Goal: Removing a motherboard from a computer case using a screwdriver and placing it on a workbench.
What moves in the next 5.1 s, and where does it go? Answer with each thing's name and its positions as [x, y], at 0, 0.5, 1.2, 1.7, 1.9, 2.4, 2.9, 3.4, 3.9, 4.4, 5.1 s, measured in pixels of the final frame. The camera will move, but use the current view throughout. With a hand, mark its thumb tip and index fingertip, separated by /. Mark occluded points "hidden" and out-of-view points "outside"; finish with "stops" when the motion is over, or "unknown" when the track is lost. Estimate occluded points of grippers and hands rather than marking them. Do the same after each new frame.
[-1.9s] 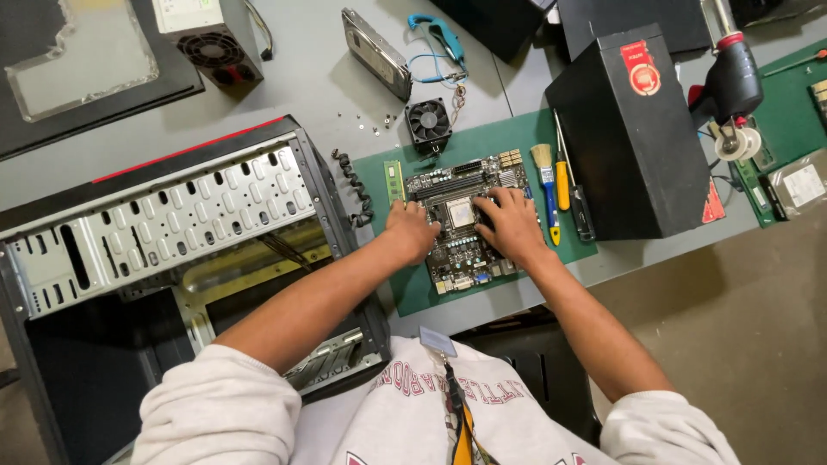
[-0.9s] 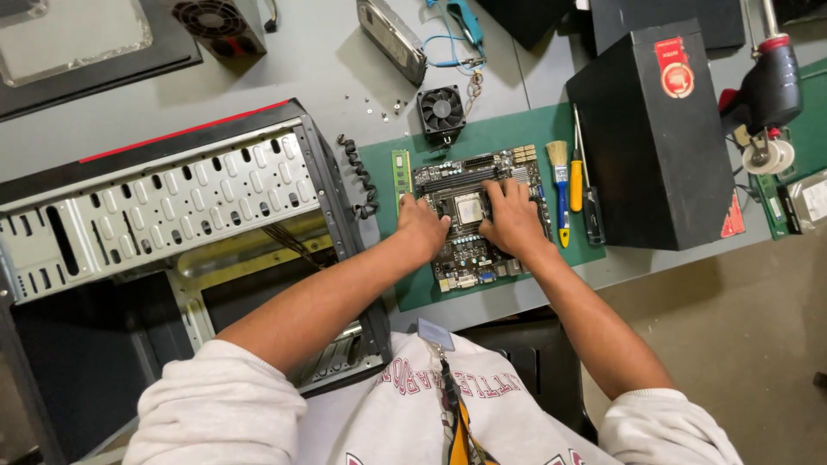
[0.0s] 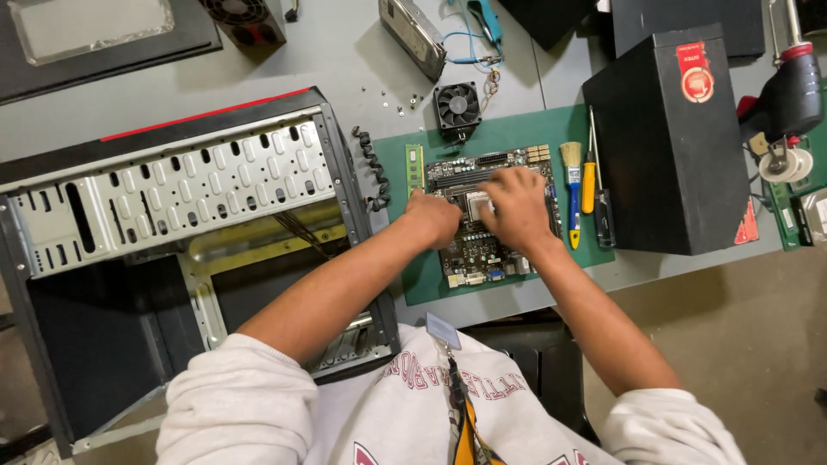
square silver CPU chip: [478, 205] [477, 206] [399, 150] [385, 154] stops
yellow-handled screwdriver: [589, 177] [589, 177] [589, 177] [589, 177] [589, 177] [589, 177] [589, 177] [589, 177] [582, 175] [622, 164] [573, 178]
left hand: [444, 227]/[452, 224] [404, 150]/[414, 133] [412, 213]/[417, 199] [412, 206]/[411, 203] [413, 204]/[412, 205] [441, 199]/[442, 202] [447, 215]/[460, 208] [464, 233]/[480, 223] [464, 234]/[480, 220] [468, 226]/[481, 211] [506, 239]/[522, 228]
right hand: [485, 202]/[483, 187] [481, 219]/[477, 199] [405, 166]/[400, 140] [393, 164]/[386, 139] [471, 149]/[468, 137] [556, 230]/[552, 221] [539, 243]/[538, 230] [579, 191]/[592, 189] [583, 188]/[593, 189] [622, 176]/[640, 171] [567, 170]/[578, 156]

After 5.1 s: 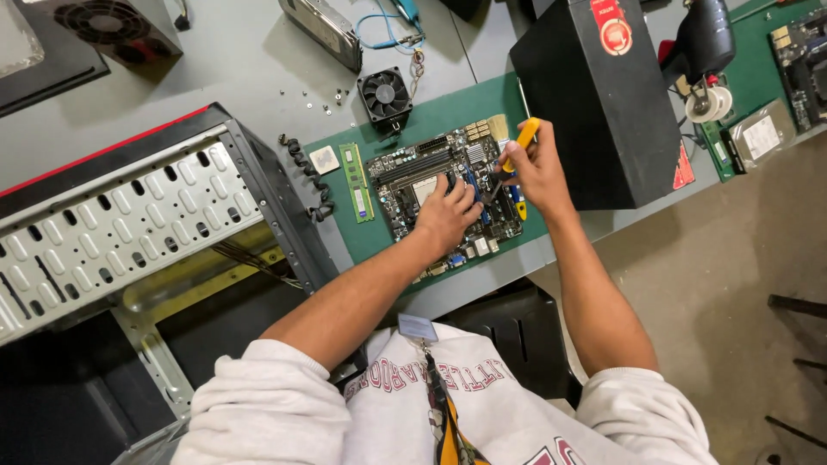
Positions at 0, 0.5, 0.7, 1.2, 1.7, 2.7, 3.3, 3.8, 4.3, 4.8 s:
yellow-handled screwdriver: [517, 150] [522, 163] [523, 173] [527, 196] [532, 193] [546, 242] [592, 249] [591, 255] [595, 244] [564, 207]
left hand: [465, 221]/[479, 207] [467, 222]/[480, 208] [467, 223]/[480, 208] [464, 223]/[479, 207] [463, 225]/[480, 207] [466, 223]/[480, 206] [498, 201]/[502, 201] [491, 201]/[502, 198] [487, 199]/[493, 200] [487, 198]/[487, 203]
right hand: [509, 142]/[519, 126] [516, 158]/[525, 144] [521, 168]/[532, 156] [520, 188]/[536, 177] [523, 188]/[541, 183] [537, 224]/[554, 228] [586, 232]/[608, 233] [584, 239]/[603, 238] [603, 227]/[607, 227] [576, 196]/[571, 193]

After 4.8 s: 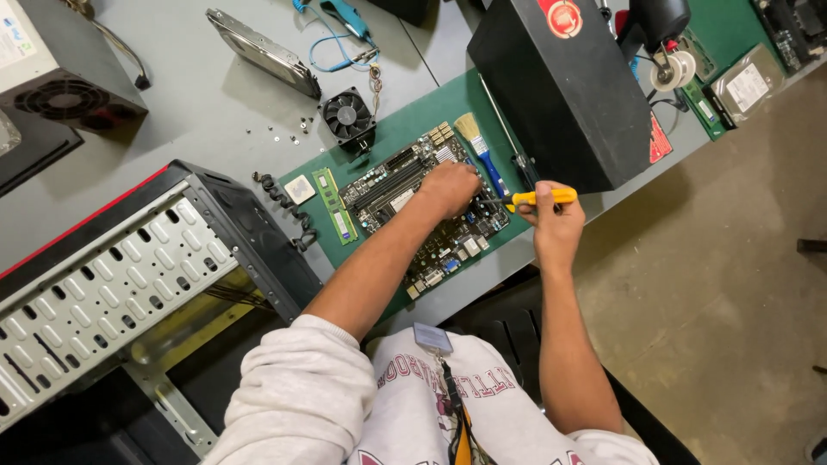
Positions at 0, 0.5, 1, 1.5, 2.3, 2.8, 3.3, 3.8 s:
yellow-handled screwdriver: [530, 198] [522, 188] [525, 190] [517, 189] [530, 186] [533, 186] [522, 156] [517, 175]
left hand: [467, 194]/[469, 198] [462, 198]/[465, 198] [467, 208]/[471, 198] [471, 208]/[472, 194] [468, 209]/[469, 196] [466, 190]/[467, 193] [341, 140]/[343, 138] [311, 193]/[312, 183]
right hand: [545, 183]/[542, 180] [537, 174]/[532, 174] [541, 175]/[534, 176] [525, 173]/[524, 174] [546, 168]/[536, 174] [550, 167]/[543, 172] [523, 154]/[541, 151] [516, 187]/[529, 178]

